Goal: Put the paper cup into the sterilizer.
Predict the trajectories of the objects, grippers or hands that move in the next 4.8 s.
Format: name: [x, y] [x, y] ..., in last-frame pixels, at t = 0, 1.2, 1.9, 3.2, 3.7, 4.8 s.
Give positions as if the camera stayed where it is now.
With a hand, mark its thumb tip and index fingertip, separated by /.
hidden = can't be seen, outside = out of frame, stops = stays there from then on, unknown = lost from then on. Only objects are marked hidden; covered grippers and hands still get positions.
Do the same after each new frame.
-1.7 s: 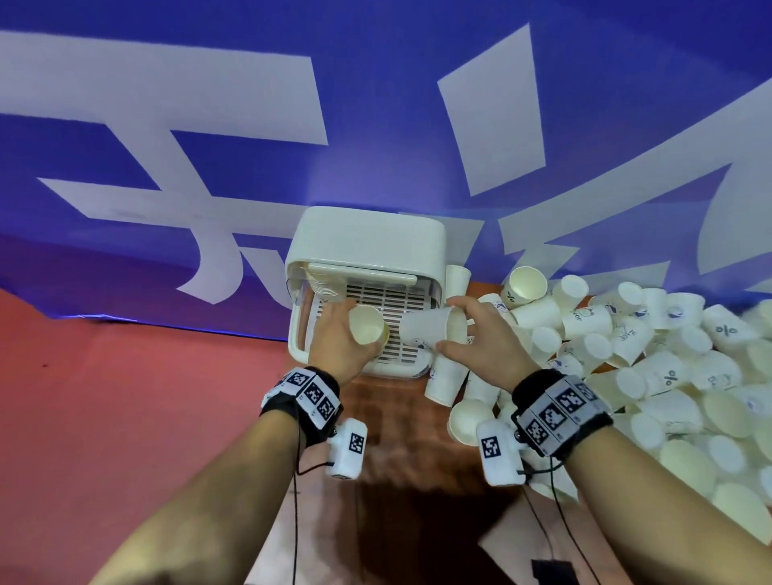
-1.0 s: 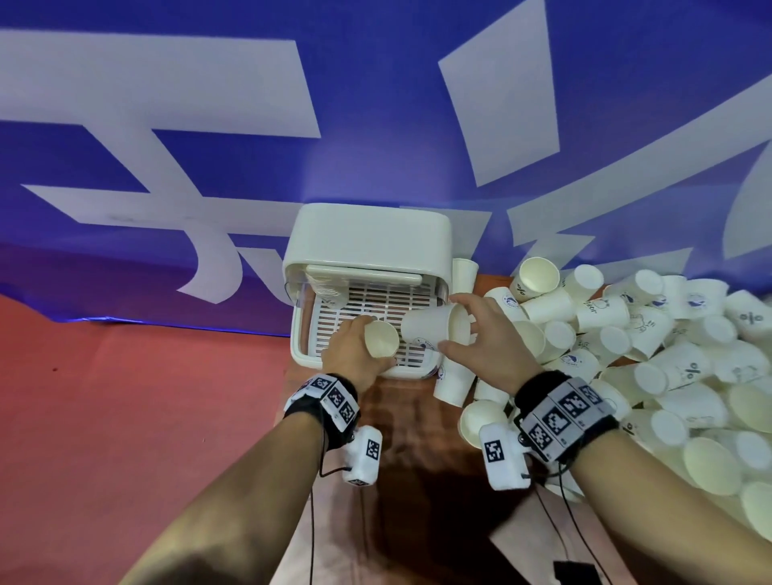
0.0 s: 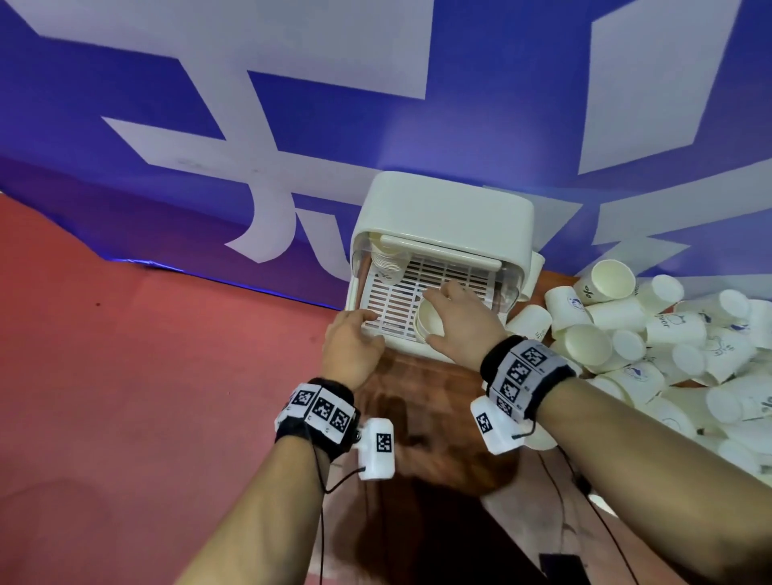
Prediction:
white paper cup: hidden hidden [708, 542] [662, 501] [667, 520] [700, 545]
left hand: [378, 339]/[376, 318] [491, 385]/[487, 357] [706, 533]/[690, 491] [662, 528]/[623, 488] [663, 536]/[627, 496] [684, 528]/[632, 470]
right hand: [429, 336]/[427, 295] [557, 381]/[552, 336] outside outside outside outside

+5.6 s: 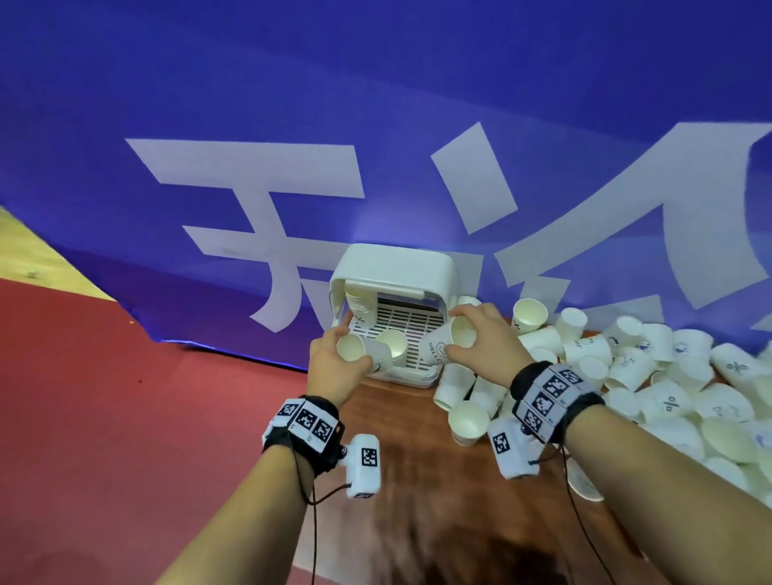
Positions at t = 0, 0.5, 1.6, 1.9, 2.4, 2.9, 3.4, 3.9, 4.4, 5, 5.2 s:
white paper cup: [362, 351] [373, 329] [395, 336] [395, 340] [390, 338] [381, 340] hidden hidden hidden hidden hidden
paper cup with HELLO smiley: [446, 340] [437, 326] [437, 327] [440, 330] [428, 327] [397, 338] [389, 342] stops
left hand: [371, 362]/[352, 331] [377, 346]/[366, 312] [402, 353]/[392, 320] [403, 355]/[392, 327] [397, 347]/[379, 321] [348, 352]/[346, 333] [340, 344]/[337, 326] [336, 343]/[335, 326] [367, 336]/[366, 319] [563, 400]/[563, 377] [623, 435]/[617, 411]
right hand: [446, 350]/[447, 314] [431, 338]/[445, 303] [435, 340]/[445, 304] [437, 341]/[449, 307] [424, 338]/[437, 305] [393, 346]/[398, 313] [382, 353]/[383, 325] [375, 353]/[381, 327] [413, 338]/[420, 312] [649, 418]/[650, 387] [718, 457]/[716, 423]

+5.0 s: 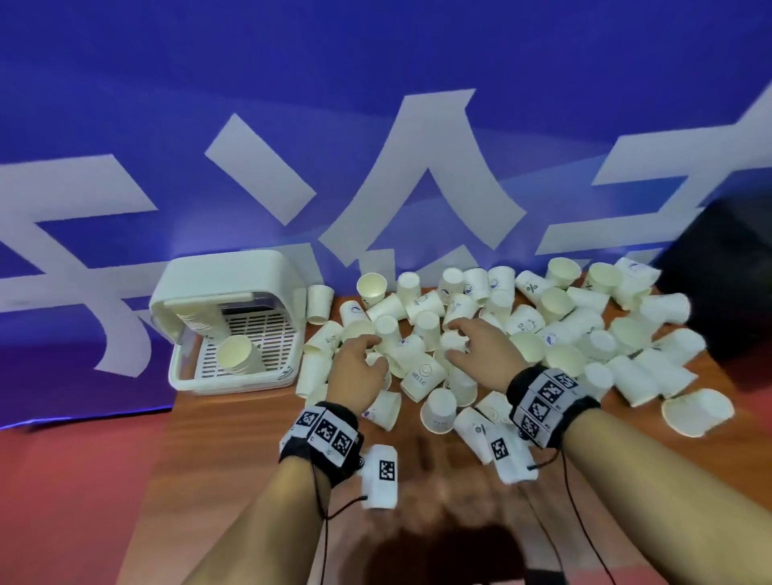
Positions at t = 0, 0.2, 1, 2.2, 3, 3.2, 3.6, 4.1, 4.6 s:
paper cup with percent sign: [474, 434] [474, 434] [474, 434] [479, 434] [486, 438] [477, 414] [410, 391] [263, 413] [193, 356]
paper cup with line drawing: [496, 409] [496, 409] [496, 409] [539, 418] [527, 393] [518, 368] [446, 343] [306, 357] [257, 333]
left hand: [381, 359]/[380, 338] [433, 373]/[429, 353] [468, 411]/[465, 400] [498, 425]/[483, 439] [509, 427]/[489, 431] [487, 400]/[477, 408] [413, 379]/[387, 374] [264, 407]/[244, 401] [198, 355]/[171, 338]
right hand: [446, 352]/[447, 325] [499, 366]/[498, 339] [525, 421]/[509, 386] [541, 435]/[558, 423] [529, 405]/[532, 367] [519, 382]/[527, 343] [448, 352]/[445, 313] [307, 377]/[297, 330] [249, 345]/[249, 304]

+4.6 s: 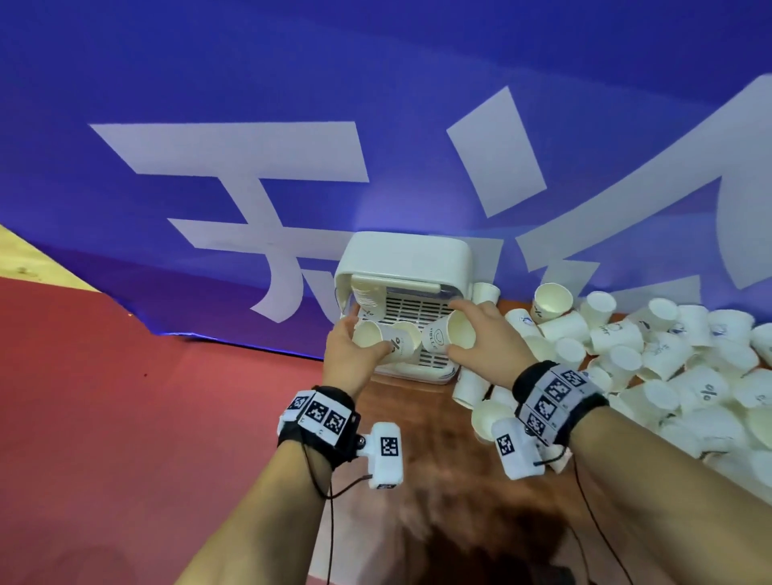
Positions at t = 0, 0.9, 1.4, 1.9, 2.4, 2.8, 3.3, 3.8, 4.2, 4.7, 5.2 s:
paper cup with percent sign: [381, 340] [404, 329] [406, 336] [396, 338] hidden hidden hidden hidden hidden hidden hidden
paper cup with line drawing: [449, 333] [455, 325] [453, 321] [413, 325] [398, 332] [400, 336] stops
white paper cup: [490, 420] [490, 420] [490, 420] [490, 420] [490, 420] [490, 420] [490, 420] [490, 420] [495, 418] [491, 417] [477, 432]
left hand: [394, 344]/[365, 318] [418, 341]/[392, 315] [418, 347]/[394, 321] [378, 347]/[375, 329] [345, 343]/[344, 328] [342, 348]/[341, 334] [364, 347]/[362, 330] [475, 373]/[472, 355] [512, 423]/[500, 389] [529, 439]/[497, 394] [501, 440]/[492, 418]
right hand: [448, 347]/[450, 301] [455, 336]/[460, 295] [451, 329]/[459, 299] [410, 340]/[413, 299] [392, 346]/[394, 310] [392, 350]/[396, 315] [423, 341]/[426, 311] [556, 365]/[557, 330] [597, 400]/[595, 365] [625, 433]/[619, 397] [576, 459]/[571, 415]

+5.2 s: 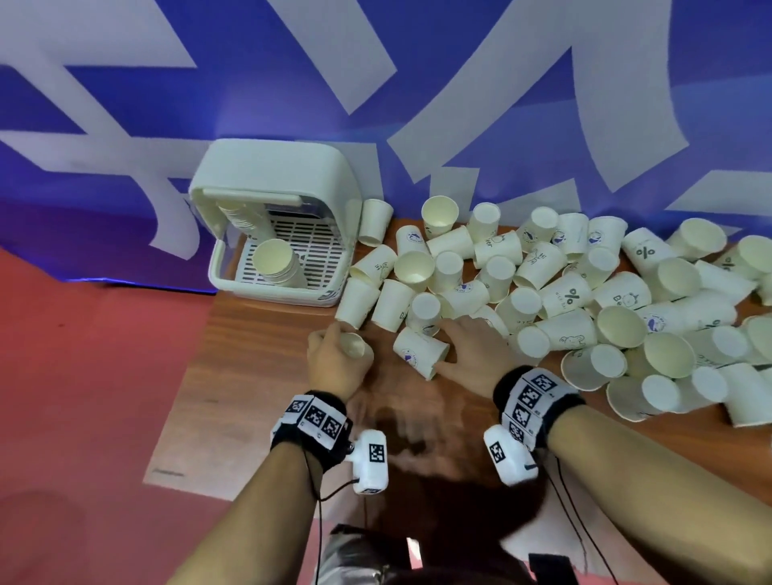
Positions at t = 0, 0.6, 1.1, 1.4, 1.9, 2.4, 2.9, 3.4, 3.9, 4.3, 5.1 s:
white paper cup: [353, 350] [319, 372] [306, 371] [285, 345] [216, 274] [239, 245] [263, 243] [271, 254] [270, 255] [260, 260] hidden
paper cup with blue logo: [420, 352] [413, 352] [401, 359] [370, 341] [308, 263] [307, 239] [316, 234] [318, 240] [304, 238] [273, 238] [268, 254]
left hand: [363, 354]/[356, 333] [326, 382]/[311, 356] [306, 370]/[292, 353] [287, 349]/[259, 325] [222, 283]/[197, 243] [241, 250]/[230, 219] [271, 253]/[254, 221] [279, 268]/[261, 239] [281, 268]/[261, 240] [237, 265]/[234, 246] [209, 266]/[210, 250]
right hand: [432, 366]/[436, 326] [418, 371]/[419, 332] [406, 382]/[397, 335] [367, 349]/[362, 310] [306, 287]/[298, 232] [299, 254]/[298, 205] [306, 247]/[311, 199] [311, 255]/[318, 205] [297, 252]/[299, 202] [264, 252]/[268, 206] [256, 263]/[257, 228]

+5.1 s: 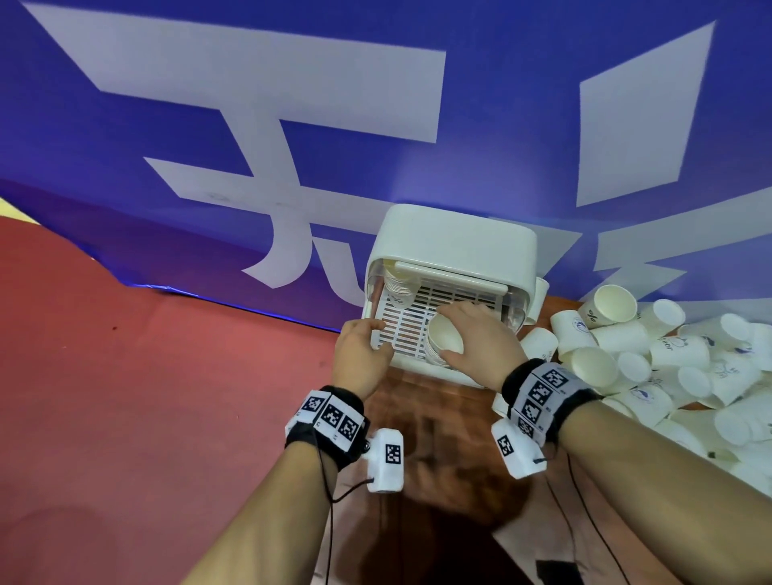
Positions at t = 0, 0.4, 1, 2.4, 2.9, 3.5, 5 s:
paper cup with HELLO smiley: hidden hidden hidden [741, 528] [757, 539] [709, 514] [694, 476]
white paper cup: [663, 443] [663, 443] [663, 443] [663, 443] [672, 458] [598, 432] [533, 338]
left hand: [385, 344]/[384, 324] [380, 348]/[378, 327] [472, 377]/[469, 354] [737, 534]/[723, 490] [743, 557]/[720, 505] [694, 521]/[666, 494] [713, 499]/[638, 416]
right hand: [440, 349]/[440, 307] [435, 355]/[440, 310] [557, 378]/[550, 358] outside outside [759, 507]/[721, 459] outside/[765, 413]

